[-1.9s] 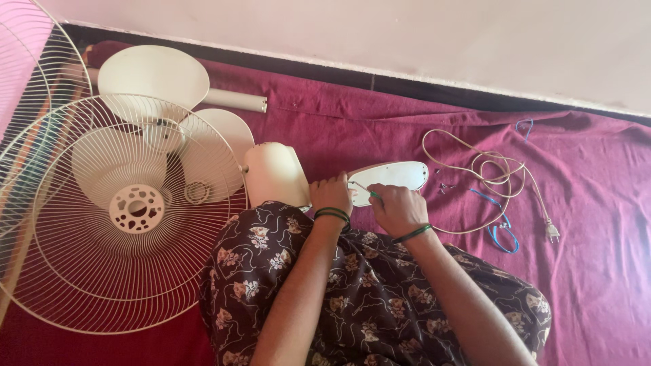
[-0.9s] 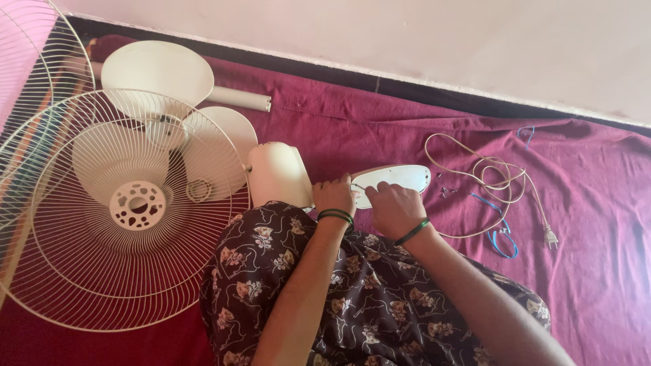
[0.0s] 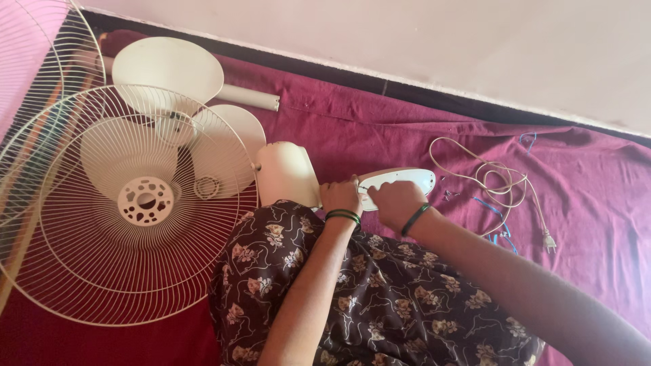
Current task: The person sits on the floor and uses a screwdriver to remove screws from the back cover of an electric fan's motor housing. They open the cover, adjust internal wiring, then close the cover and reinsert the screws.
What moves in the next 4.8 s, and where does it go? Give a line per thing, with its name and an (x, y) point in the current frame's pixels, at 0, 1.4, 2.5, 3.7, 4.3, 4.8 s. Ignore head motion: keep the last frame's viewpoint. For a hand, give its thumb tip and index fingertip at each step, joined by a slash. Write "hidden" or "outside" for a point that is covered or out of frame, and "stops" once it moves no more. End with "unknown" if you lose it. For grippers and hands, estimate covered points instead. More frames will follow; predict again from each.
green-handled screwdriver: (369, 190) (380, 187) (381, 184) (372, 185) (374, 180) (381, 184)
right hand: (378, 203)/(376, 191) (383, 183)/(385, 187) (381, 189)/(388, 181) (370, 189)/(367, 175) (380, 197)/(371, 183) (381, 184)/(388, 176)

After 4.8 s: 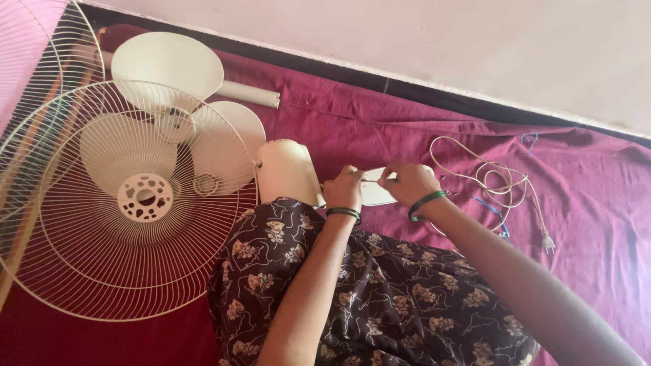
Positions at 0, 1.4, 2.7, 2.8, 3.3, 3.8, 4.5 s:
right hand: (380, 182)/(387, 175) (382, 176)/(380, 170) (381, 166)/(385, 167) (381, 175)/(386, 170) (378, 171)/(388, 173) (380, 186)/(381, 182) (377, 176)/(388, 177)

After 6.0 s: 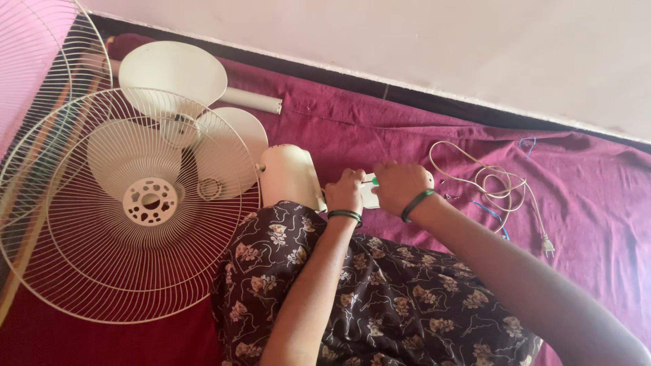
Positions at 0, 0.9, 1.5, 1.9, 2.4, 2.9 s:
green-handled screwdriver: (375, 181) (376, 182) (384, 185) (368, 186) (390, 197) (452, 204)
left hand: (358, 182)/(361, 178) (366, 192)/(361, 180) (365, 192)/(361, 178) (360, 186)/(360, 176) (367, 193)/(360, 178) (346, 181)/(351, 170)
right hand: (376, 184)/(381, 175) (387, 202)/(376, 180) (382, 184)/(384, 191) (376, 199)/(374, 195) (391, 190)/(384, 194) (449, 204)/(446, 195)

